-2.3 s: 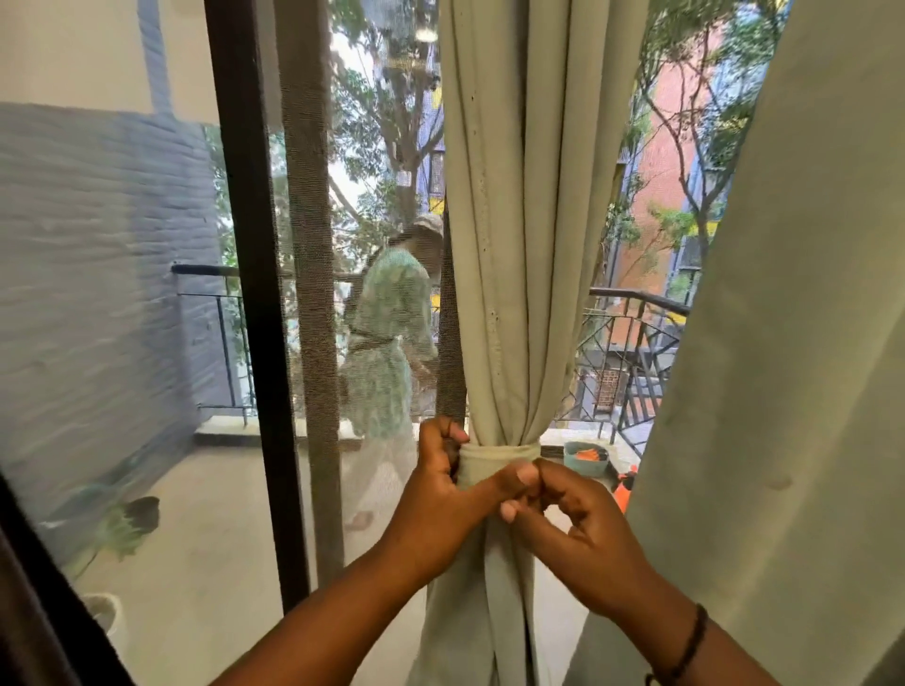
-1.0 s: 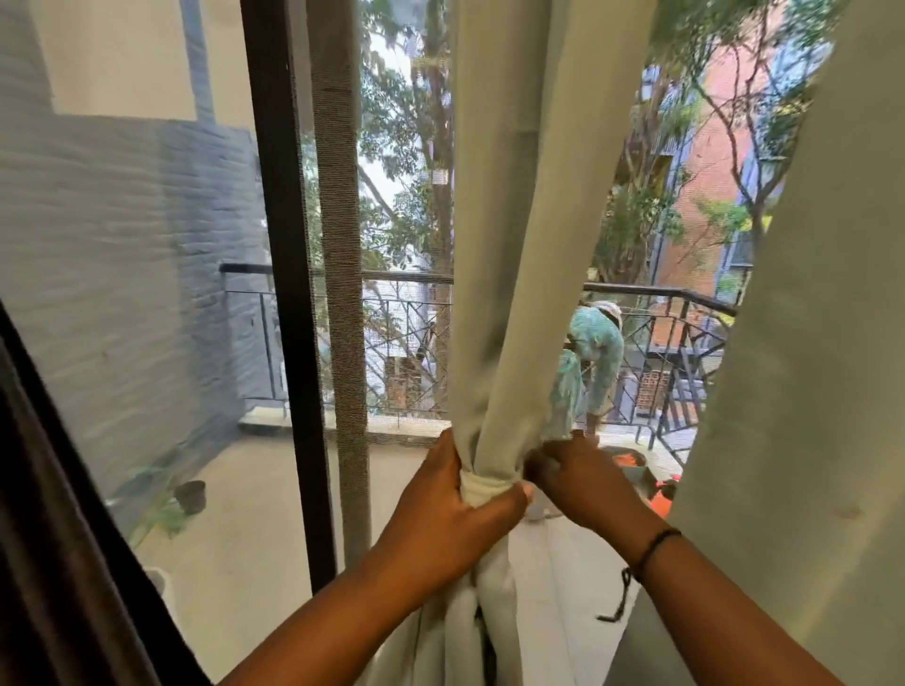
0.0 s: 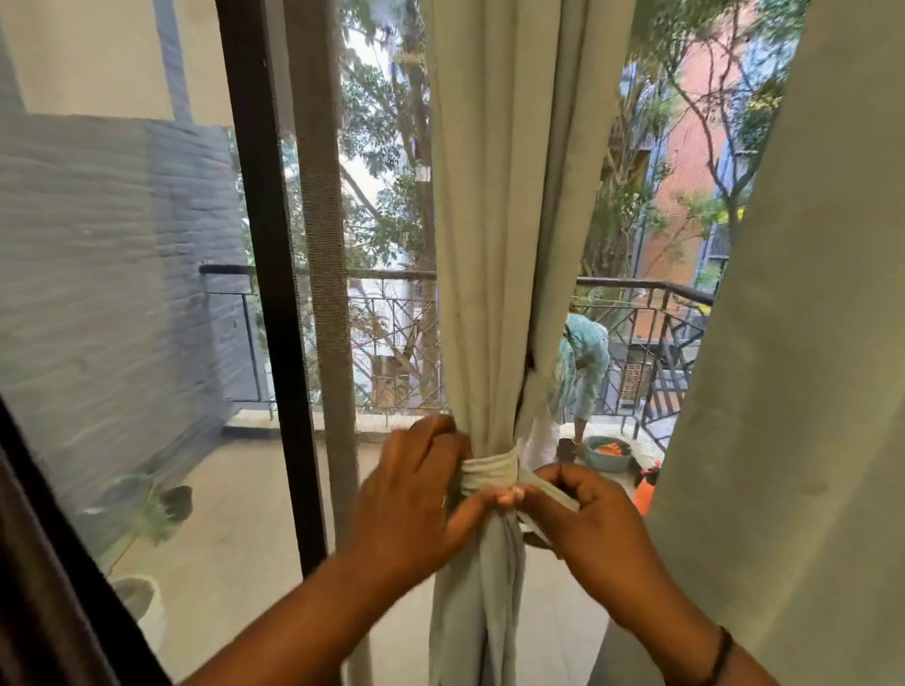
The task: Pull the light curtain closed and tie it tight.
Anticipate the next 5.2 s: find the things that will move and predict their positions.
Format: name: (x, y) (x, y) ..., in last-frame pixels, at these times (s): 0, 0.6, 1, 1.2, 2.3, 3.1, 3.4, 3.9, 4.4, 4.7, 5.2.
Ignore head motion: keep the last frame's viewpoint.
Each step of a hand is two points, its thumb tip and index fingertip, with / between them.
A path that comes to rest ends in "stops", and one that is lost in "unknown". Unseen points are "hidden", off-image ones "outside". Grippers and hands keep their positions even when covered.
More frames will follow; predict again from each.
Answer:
light grey-green curtain: (498, 311) (482, 301) (477, 303) (487, 301) (485, 307) (441, 316) (436, 313) (427, 313) (442, 299) (442, 317) (421, 320)
light fabric curtain tie: (498, 470) (494, 457) (500, 478) (496, 481) (486, 483) (454, 487) (441, 483) (428, 475) (428, 470) (443, 482) (435, 475)
left hand: (503, 488)/(471, 447) (480, 473)/(478, 433) (467, 465)/(462, 448) (480, 475)/(461, 469) (491, 542)/(503, 490) (474, 533)/(454, 511) (462, 525)/(469, 491) (443, 493)/(445, 490) (419, 464)/(419, 460) (436, 483)/(433, 467) (435, 484)/(425, 483)
right hand: (508, 488)/(516, 498) (492, 492)/(488, 483) (505, 506)/(489, 482) (498, 518)/(480, 501) (480, 509)/(452, 480) (438, 500)/(447, 459) (429, 490)/(418, 479) (435, 502)/(439, 447) (399, 520)/(430, 467) (403, 528)/(410, 475) (403, 523)/(405, 492)

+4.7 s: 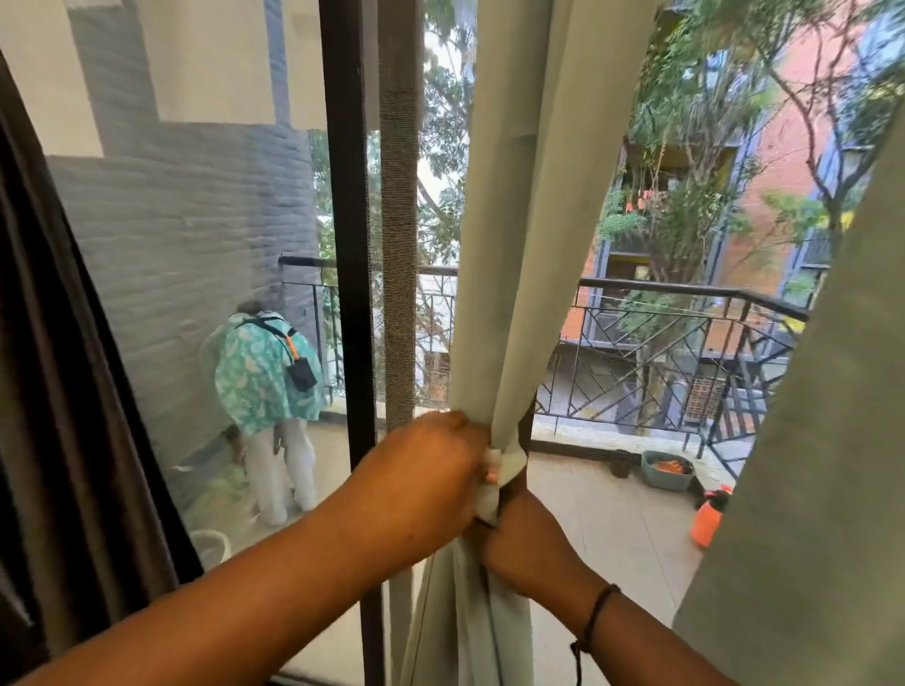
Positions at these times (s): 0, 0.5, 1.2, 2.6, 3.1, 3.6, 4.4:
light grey-green curtain: (509, 311) (508, 312) (538, 330) (575, 354) (578, 355) (420, 383) (356, 438)
light fabric curtain tie: (505, 467) (490, 460) (499, 421) (490, 395) stops
left hand: (496, 469)/(494, 454) (496, 469)/(488, 465) (544, 449)/(508, 434) (558, 520)/(525, 478) (547, 481)/(554, 475) (401, 510)/(408, 511) (387, 420)/(402, 433)
right hand: (458, 510)/(467, 462) (458, 506)/(461, 478) (508, 444)/(510, 443) (543, 596)/(539, 590) (574, 498)/(565, 453) (489, 553)/(502, 563) (487, 533)/(494, 553)

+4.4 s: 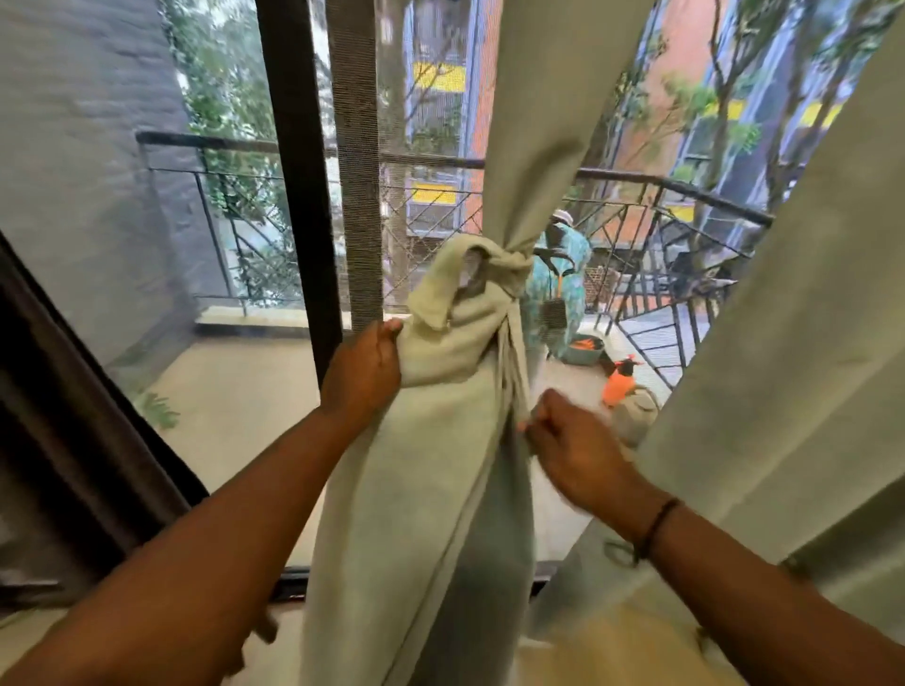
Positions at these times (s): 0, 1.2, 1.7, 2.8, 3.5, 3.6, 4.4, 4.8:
light grey-green curtain: (481, 325) (502, 14) outside hidden hidden hidden hidden hidden
light grey-green curtain: (799, 354) (799, 354) (799, 354) (799, 354) outside outside outside outside
left hand: (387, 319)/(398, 332) outside outside outside outside outside unknown
right hand: (519, 418)/(532, 434) outside/(649, 17) outside outside outside outside outside unknown

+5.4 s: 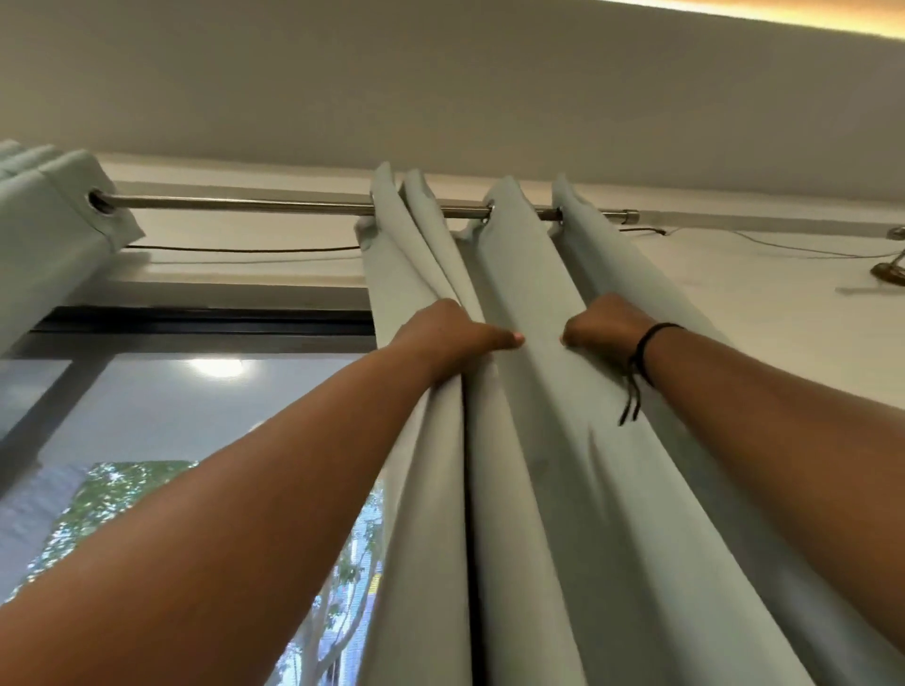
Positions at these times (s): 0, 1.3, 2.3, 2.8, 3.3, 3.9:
light grey-green curtain: (530, 438) (500, 438) (374, 462) (432, 482) (513, 476) (667, 469)
left hand: (521, 333)/(469, 334) (436, 350)/(378, 333) (327, 364)/(321, 368) (409, 349)/(404, 355) (526, 352)/(518, 368) (669, 343)/(654, 356)
right hand: (568, 335)/(585, 328) (643, 342)/(665, 322) (352, 343)/(358, 351) (442, 372)/(444, 381) (551, 364)/(542, 365) (671, 342)/(668, 344)

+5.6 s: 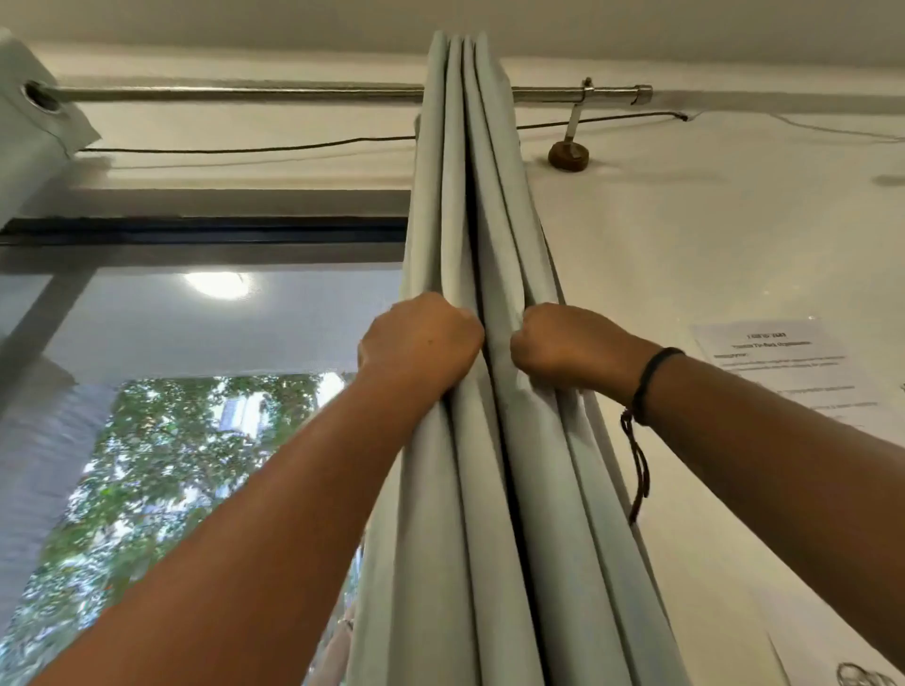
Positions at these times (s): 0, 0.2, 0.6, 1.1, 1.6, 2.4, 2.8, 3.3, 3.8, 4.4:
light grey-green curtain: (488, 396) (495, 402) (462, 375) (479, 447) (487, 626) outside outside outside outside outside
left hand: (453, 318)/(445, 326) (467, 335)/(466, 356) (459, 373)/(448, 375) (487, 590)/(454, 483) outside/(454, 681) outside outside outside outside outside
right hand: (522, 341)/(534, 357) (514, 331)/(521, 340) (466, 391)/(475, 314) (506, 599)/(527, 635) outside outside outside outside outside outside

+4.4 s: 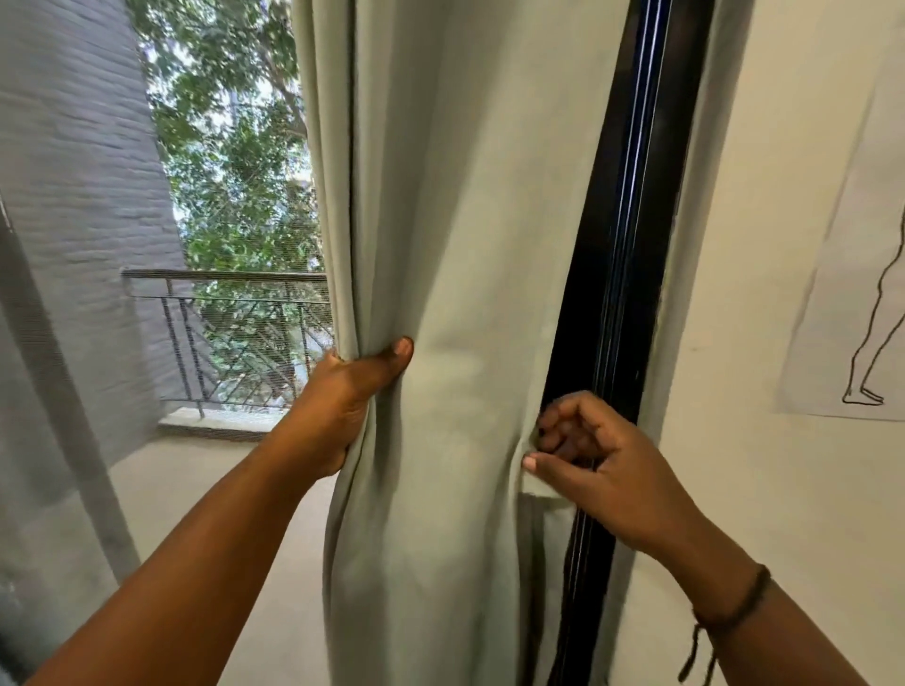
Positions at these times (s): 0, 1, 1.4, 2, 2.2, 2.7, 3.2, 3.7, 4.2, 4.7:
light grey-green curtain: (445, 325) (467, 311) (478, 340) (502, 356) (477, 357) (345, 373) (319, 389) (387, 412) (434, 471) (416, 425)
light fabric curtain tie: (542, 481) hidden hidden hidden hidden hidden (281, 586) outside outside outside
left hand: (406, 341)/(400, 332) (478, 432)/(457, 369) (466, 480)/(448, 452) (503, 487)/(468, 451) (459, 482)/(444, 440) (304, 492)/(256, 427) (205, 571)/(180, 488) outside/(370, 574) outside outside/(319, 598)

